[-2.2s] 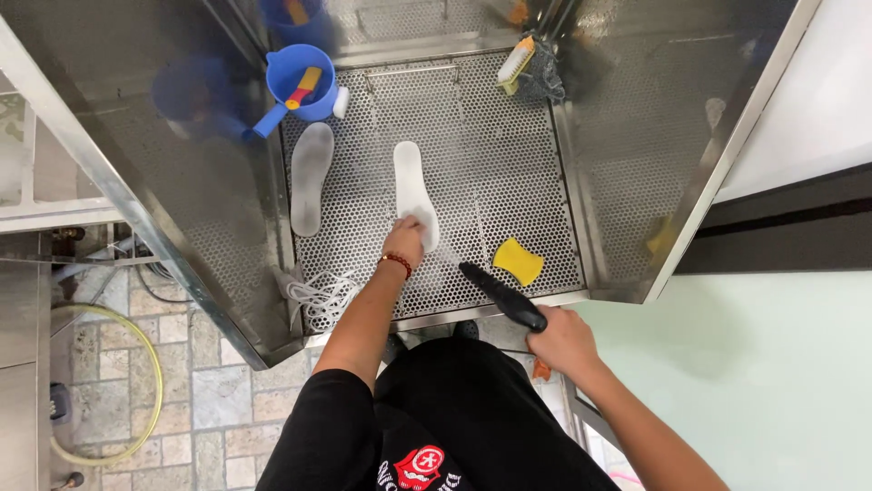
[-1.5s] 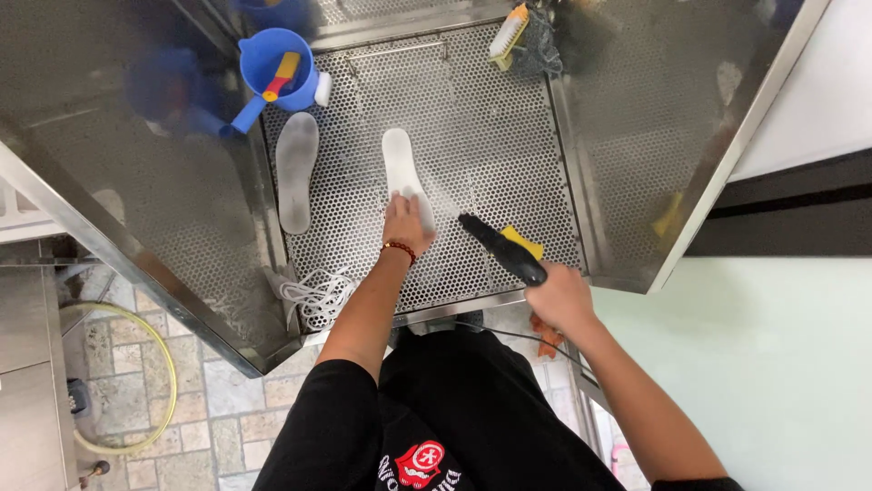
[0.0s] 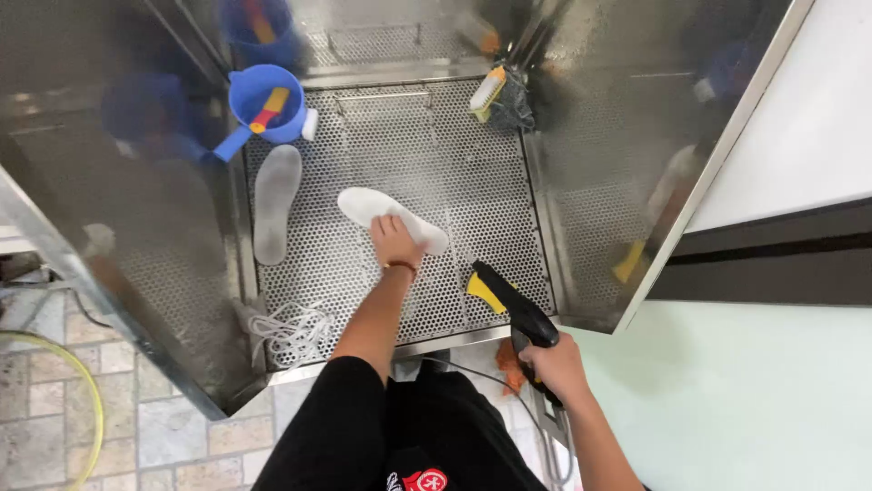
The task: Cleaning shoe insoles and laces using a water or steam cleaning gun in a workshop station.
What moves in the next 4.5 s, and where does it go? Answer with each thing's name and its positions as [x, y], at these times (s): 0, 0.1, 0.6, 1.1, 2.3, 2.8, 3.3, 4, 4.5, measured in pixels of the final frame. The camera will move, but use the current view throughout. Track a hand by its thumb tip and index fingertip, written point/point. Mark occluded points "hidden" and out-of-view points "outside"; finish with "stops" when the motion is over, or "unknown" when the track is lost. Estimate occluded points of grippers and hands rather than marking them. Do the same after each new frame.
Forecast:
white insole with pale yellow underside: [392, 220] [395, 214] [388, 222] [395, 232] [394, 238] [372, 227] [380, 237] stops
black spray gun with hose: [522, 311] [526, 311] [500, 311] [491, 293] [501, 250] [510, 308] [463, 336] [451, 347] [441, 351]
left hand: [428, 242]/[392, 218] [424, 244]/[394, 212] [397, 265]/[397, 223] [381, 271]/[401, 239] [389, 279]/[394, 243] [365, 249]/[366, 244] [395, 305]/[391, 281] [397, 307]/[391, 286] [394, 307]/[390, 290]
right hand: [527, 353]/[534, 352] [527, 350]/[533, 355] [509, 349]/[515, 349] [505, 328]/[507, 318] [513, 285]/[520, 273] [518, 350]/[526, 340] [495, 362]/[487, 341] [485, 361]/[482, 350] [473, 357]/[473, 350]

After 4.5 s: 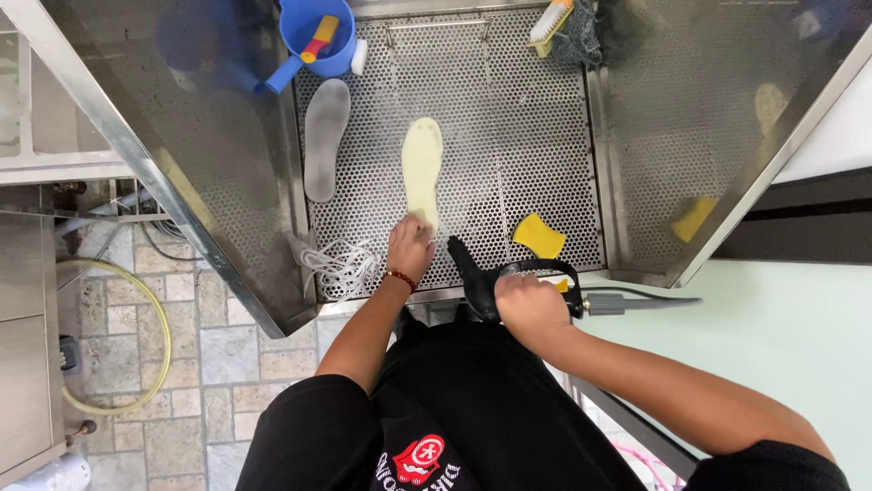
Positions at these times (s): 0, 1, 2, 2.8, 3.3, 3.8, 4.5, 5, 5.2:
white insole with pale yellow underside: [422, 176] [423, 178] [421, 174] [419, 177] [417, 182] [417, 179] [420, 173] [410, 171] [405, 169]
black spray gun with hose: [482, 288] [464, 284] [463, 235] [444, 213] [436, 205] [447, 223] [475, 239] [511, 251] [531, 278]
left hand: [433, 247]/[429, 230] [432, 245]/[431, 228] [432, 243]/[428, 223] [433, 252]/[429, 227] [432, 257]/[428, 229] [429, 251]/[425, 233] [432, 256]/[430, 234] [420, 201]/[426, 196] [413, 187]/[423, 183]
right hand: [514, 295]/[515, 289] [495, 288]/[498, 283] [487, 251]/[490, 249] [471, 221]/[475, 216] [465, 205]/[466, 201] [478, 219]/[476, 212] [508, 238]/[508, 236] [531, 285]/[531, 274] [548, 312]/[548, 305]

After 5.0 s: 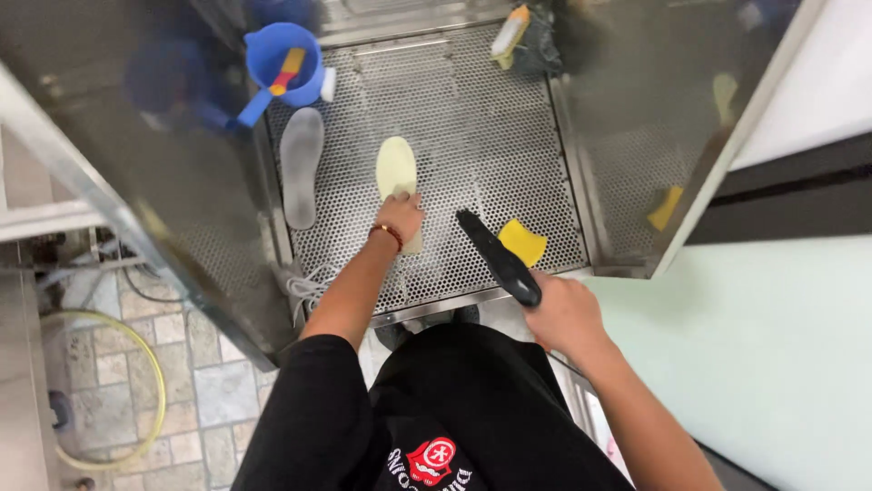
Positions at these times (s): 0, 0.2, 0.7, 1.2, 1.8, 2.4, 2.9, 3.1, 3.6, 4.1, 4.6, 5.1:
white insole with pale yellow underside: [399, 192] [394, 190] [403, 188] [397, 194] [396, 194] [397, 193] [393, 199] [388, 204] [404, 207] [389, 211] [391, 198] [384, 196]
black spray gun with hose: [504, 265] [527, 288] [532, 294] [497, 295] [497, 278] [489, 256] [498, 260] [520, 272] [519, 259] [500, 247] [524, 267] [518, 287]
left hand: [412, 221]/[417, 214] [404, 207]/[413, 202] [413, 192]/[413, 192] [409, 221]/[386, 194] [404, 224]/[388, 200] [408, 223]/[388, 198] [403, 214]/[386, 198] [399, 210]/[391, 199] [395, 220]/[406, 209] [387, 208]/[395, 208] [388, 192]/[386, 180] [376, 220]/[375, 192]
right hand: [528, 296]/[527, 285] [547, 320]/[547, 312] [548, 327]/[550, 313] [521, 321]/[519, 306] [522, 304]/[517, 294] [513, 279]/[514, 277] [520, 287]/[524, 282] [532, 298]/[532, 278] [527, 291]/[532, 261] [514, 278]/[518, 249] [545, 297]/[541, 272] [541, 314]/[536, 286]

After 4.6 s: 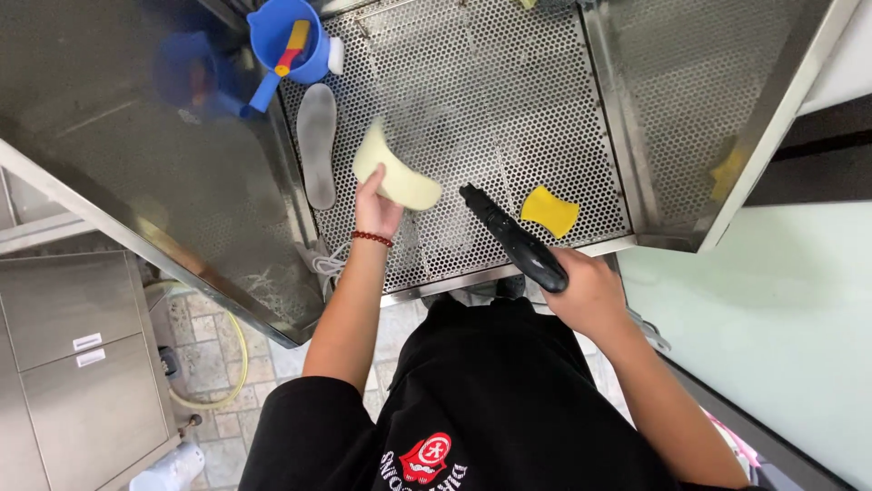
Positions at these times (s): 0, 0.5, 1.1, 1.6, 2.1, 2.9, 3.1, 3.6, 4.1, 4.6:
white insole with pale yellow underside: [391, 175] [394, 171] [427, 155] [427, 158] [429, 159] [446, 179] [447, 179] [377, 152] [383, 146] [450, 156]
black spray gun with hose: [523, 247] [520, 267] [507, 260] [514, 247] [507, 214] [521, 204] [520, 206] [514, 219] [520, 254] [515, 280]
left hand: [386, 169]/[385, 156] [388, 196]/[384, 167] [432, 204]/[424, 178] [418, 212]/[429, 187] [417, 213]/[432, 188] [424, 230]/[443, 206] [423, 228]/[443, 206] [413, 204]/[391, 182] [401, 180]/[394, 176] [443, 199]/[440, 184]
right hand: [545, 279]/[543, 252] [545, 297]/[541, 266] [531, 283]/[535, 261] [543, 277]/[542, 263] [524, 244]/[531, 235] [529, 240]/[545, 230] [525, 243]/[540, 232] [520, 257]/[537, 247] [531, 293]/[536, 272] [557, 301]/[548, 272]

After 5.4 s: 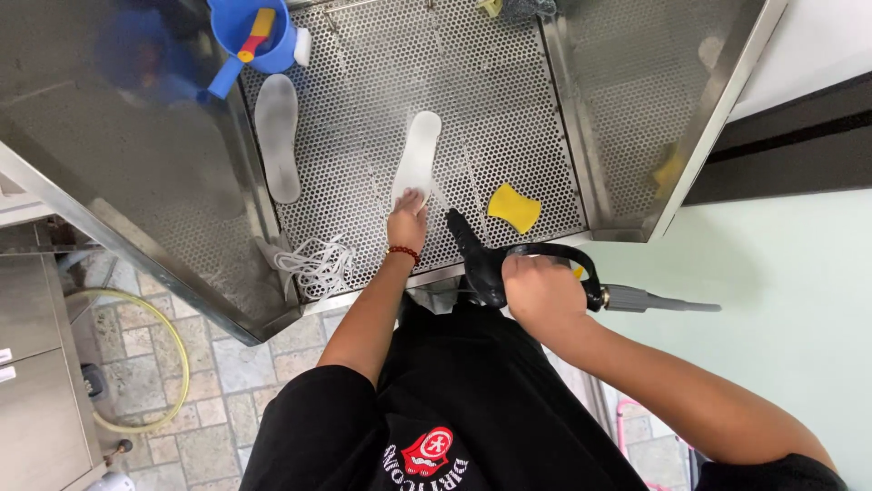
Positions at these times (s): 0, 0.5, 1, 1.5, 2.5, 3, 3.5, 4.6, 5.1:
white insole with pale yellow underside: [416, 165] [415, 162] [415, 165] [414, 170] [413, 182] [408, 178] [409, 184] stops
black spray gun with hose: [484, 267] [482, 246] [475, 243] [474, 215] [489, 217] [479, 265] [485, 277] [472, 231] [473, 212]
left hand: [422, 206]/[421, 193] [421, 204]/[420, 190] [422, 205]/[420, 191] [420, 212]/[417, 198] [407, 220]/[406, 213] [409, 220]/[408, 210] [424, 230]/[419, 217] [424, 239]/[423, 216] [423, 241]/[425, 217]
right hand: [520, 282]/[521, 279] [514, 262]/[515, 261] [507, 258]/[508, 256] [498, 240]/[501, 227] [508, 247]/[515, 230] [510, 287]/[509, 275] [519, 301]/[518, 287] [500, 248]/[502, 245] [498, 237]/[502, 222]

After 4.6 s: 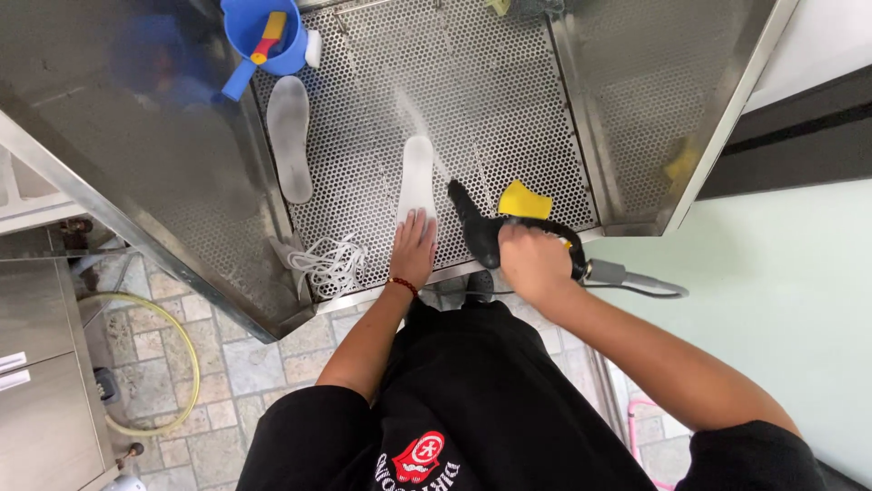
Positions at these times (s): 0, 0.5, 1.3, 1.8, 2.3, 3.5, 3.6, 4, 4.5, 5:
white insole with pale yellow underside: [417, 190] [418, 190] [400, 182] [394, 203] [393, 202] [411, 188] [413, 188] [410, 191] [406, 192] [396, 188]
black spray gun with hose: [484, 235] [485, 215] [524, 252] [496, 252] [506, 234] [520, 273] [525, 275] [536, 277] [524, 257] [511, 233]
left hand: [434, 241]/[434, 217] [434, 242]/[436, 218] [414, 198]/[406, 169] [405, 210]/[407, 181] [408, 214]/[408, 186] [440, 223]/[404, 169] [440, 224]/[406, 168] [439, 225]/[406, 169] [434, 226]/[405, 174] [426, 230]/[425, 222]
right hand: [512, 251]/[514, 248] [510, 240]/[514, 225] [545, 282]/[541, 265] [524, 275]/[524, 258] [534, 259]/[537, 247] [551, 299]/[545, 264] [552, 298]/[547, 266] [561, 302]/[556, 272] [549, 278]/[548, 257] [534, 257]/[531, 241]

